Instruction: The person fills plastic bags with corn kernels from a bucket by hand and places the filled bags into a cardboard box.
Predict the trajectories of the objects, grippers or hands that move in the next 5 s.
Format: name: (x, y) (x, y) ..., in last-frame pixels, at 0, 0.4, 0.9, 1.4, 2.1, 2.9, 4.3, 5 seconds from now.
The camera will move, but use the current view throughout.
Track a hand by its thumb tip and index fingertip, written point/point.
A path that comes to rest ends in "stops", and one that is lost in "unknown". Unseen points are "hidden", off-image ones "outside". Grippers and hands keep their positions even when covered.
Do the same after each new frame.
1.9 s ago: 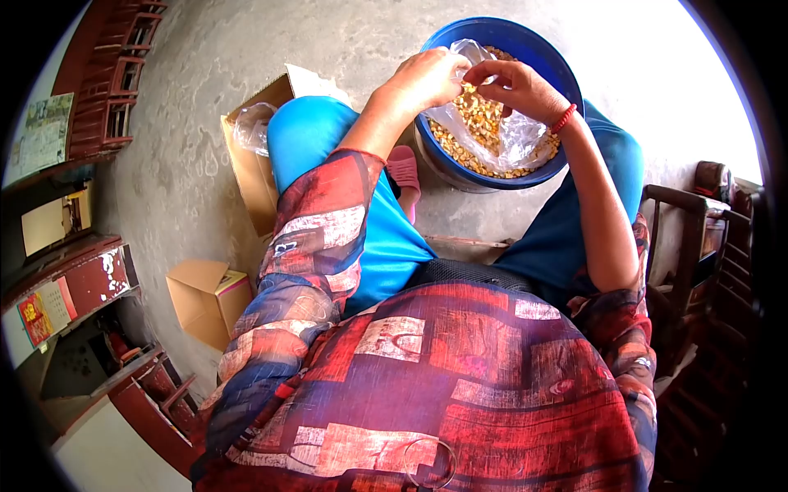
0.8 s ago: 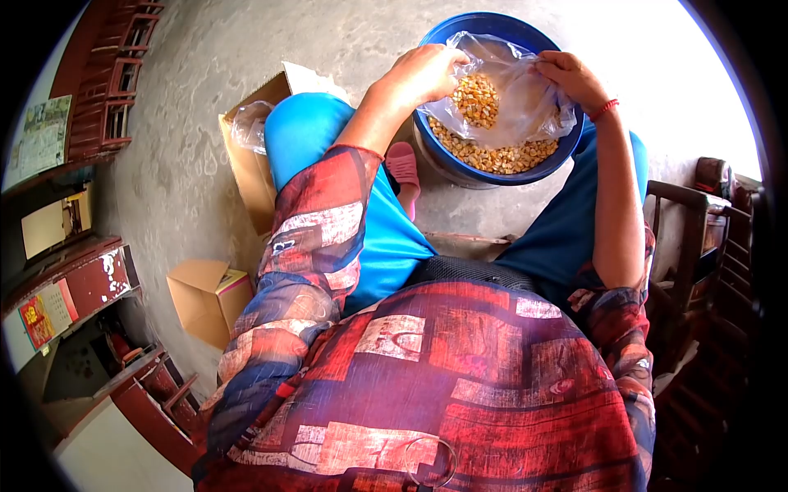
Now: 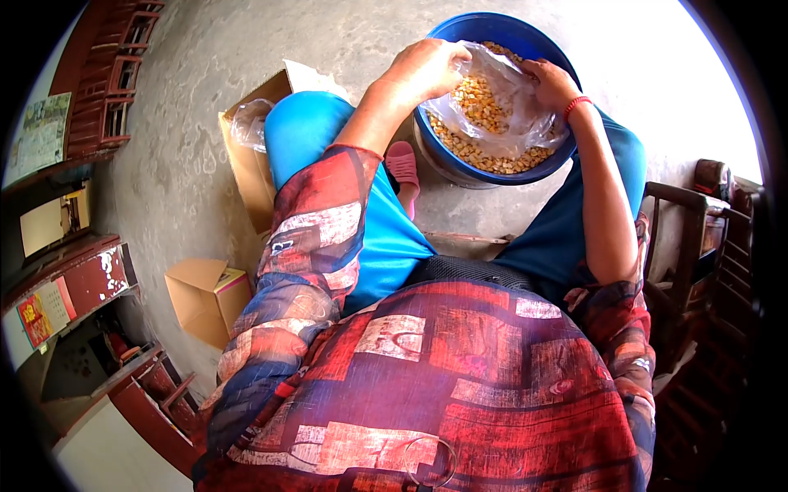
clear plastic bag with corn kernels: (495, 103) (486, 106) (491, 105) (494, 98) (489, 106) (489, 104) (484, 117) (489, 112)
left hand: (454, 73)/(465, 55) (458, 87)/(467, 64) (447, 70)/(470, 39) (445, 69)/(468, 38) (449, 73)/(467, 42) (453, 71)/(451, 54) (459, 84)/(465, 74) (462, 62)/(455, 64)
right hand: (532, 81)/(519, 68) (520, 94)/(503, 73) (515, 71)/(513, 65) (543, 31)/(544, 47) (484, 72)/(469, 70) (503, 85)/(503, 67) (519, 97)/(505, 79) (529, 31)/(521, 44)

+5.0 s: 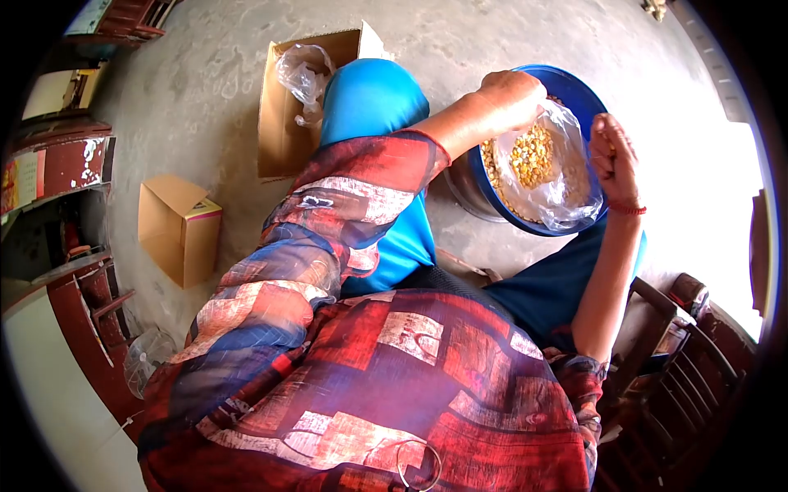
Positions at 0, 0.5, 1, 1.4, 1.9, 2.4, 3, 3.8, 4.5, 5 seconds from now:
clear plastic bag with corn kernels: (542, 162) (543, 163) (543, 164) (547, 169) (541, 173) (557, 175) (553, 166) (564, 130) (570, 128) (571, 132)
left hand: (541, 109)/(532, 107) (535, 107)/(528, 108) (533, 114)/(530, 109) (523, 125)/(527, 119) (540, 108)/(541, 112) (568, 116)/(564, 117) (562, 106)/(544, 112) (556, 46)/(563, 57) (559, 77)/(557, 64) (562, 69)/(559, 58)
right hand: (612, 118)/(600, 124) (579, 121)/(567, 116) (586, 130)/(581, 128) (567, 155)/(569, 145) (570, 147)/(571, 138) (564, 151)/(570, 149) (619, 135)/(609, 131) (572, 185)/(566, 179) (574, 175)/(577, 168) (603, 171)/(616, 141)

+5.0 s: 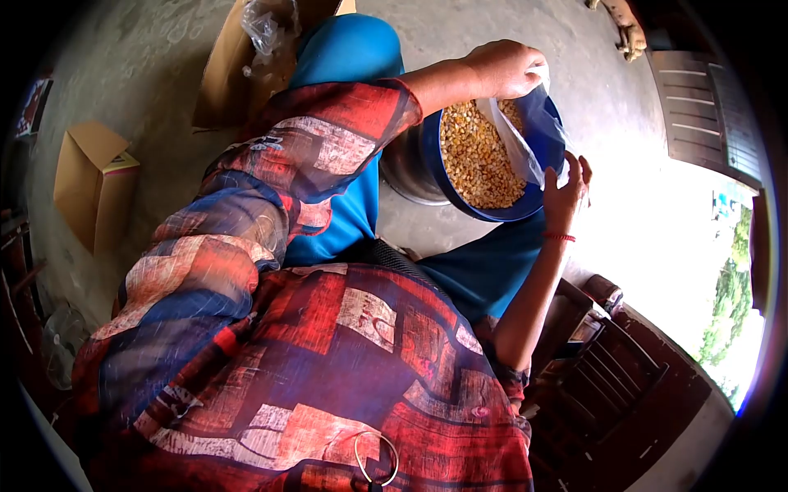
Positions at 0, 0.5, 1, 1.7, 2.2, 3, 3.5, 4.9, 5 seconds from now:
left hand: (543, 74)/(541, 64) (532, 93)/(529, 89) (530, 94)/(527, 88) (544, 84)/(560, 70) unknown
right hand: (551, 174)/(570, 149) (464, 152)/(460, 123) (455, 161)/(459, 159) (468, 168)/(466, 167) (471, 167)/(469, 167) (468, 173)/(468, 173) (460, 174)/(460, 178) (520, 176)/(512, 170) (503, 184)/(496, 181)

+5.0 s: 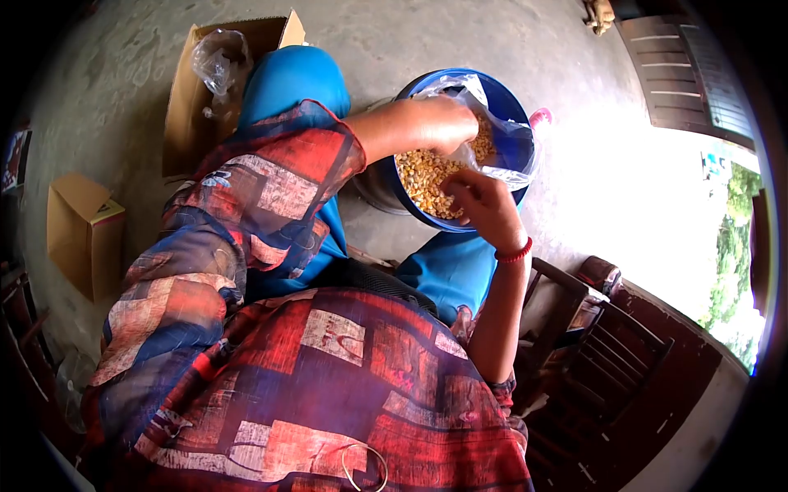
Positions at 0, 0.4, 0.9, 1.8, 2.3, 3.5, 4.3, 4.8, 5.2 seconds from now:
left hand: (454, 150)/(450, 144) (492, 109)/(499, 112) (454, 101)/(463, 96) (466, 96)/(492, 86) (463, 97)/(491, 88) (467, 108)/(490, 96) (465, 110)/(489, 97) stops
right hand: (453, 190)/(445, 188) (413, 187)/(409, 164) (419, 174)/(421, 180) (499, 134)/(496, 128) (415, 193)/(417, 182) (457, 177)/(445, 177) (427, 177)/(422, 184) (475, 164)/(465, 178) (501, 142)/(499, 131)

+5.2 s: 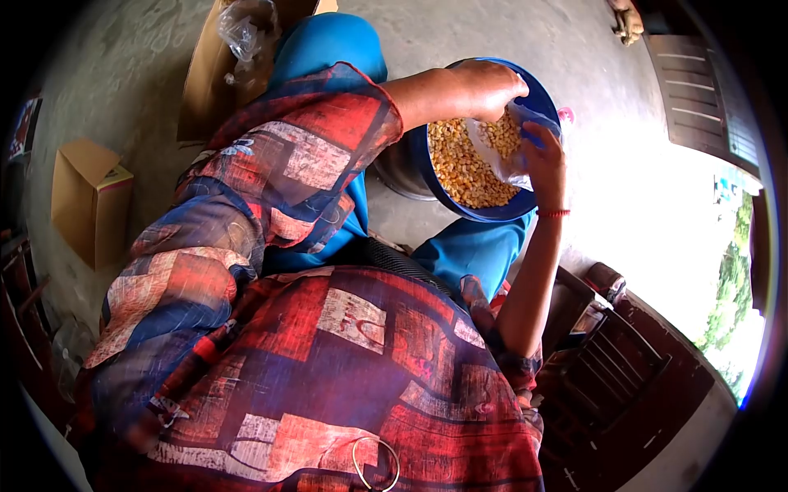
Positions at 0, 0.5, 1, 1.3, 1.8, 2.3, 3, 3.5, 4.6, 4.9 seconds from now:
left hand: (494, 99)/(521, 95) (495, 99)/(519, 91) (494, 106)/(516, 103) (495, 110)/(520, 114) (490, 107)/(510, 113) (487, 116)/(505, 117) (484, 126)/(495, 127) (477, 126)/(492, 130) stops
right hand: (529, 136)/(528, 125) (440, 164)/(435, 148) (451, 172)/(446, 171) (464, 170)/(459, 181) (529, 138)/(523, 129) (446, 170)/(443, 150) (444, 161)/(443, 165) (552, 138)/(540, 139) (439, 172)/(438, 163) (439, 171)/(437, 170)

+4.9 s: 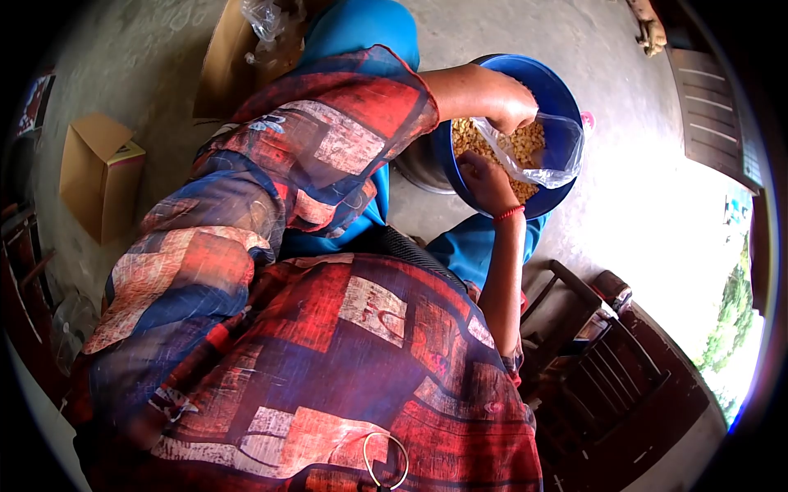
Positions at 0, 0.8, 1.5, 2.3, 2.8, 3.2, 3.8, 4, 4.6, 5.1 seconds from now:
right hand: (460, 166)/(458, 165) (476, 156)/(467, 155) (515, 154)/(502, 164) (468, 166)/(463, 154) (460, 168)/(461, 170) (509, 148)/(496, 149) (494, 149)/(481, 147) (521, 148)/(504, 144) (569, 155)/(562, 140) (477, 165)/(469, 154)

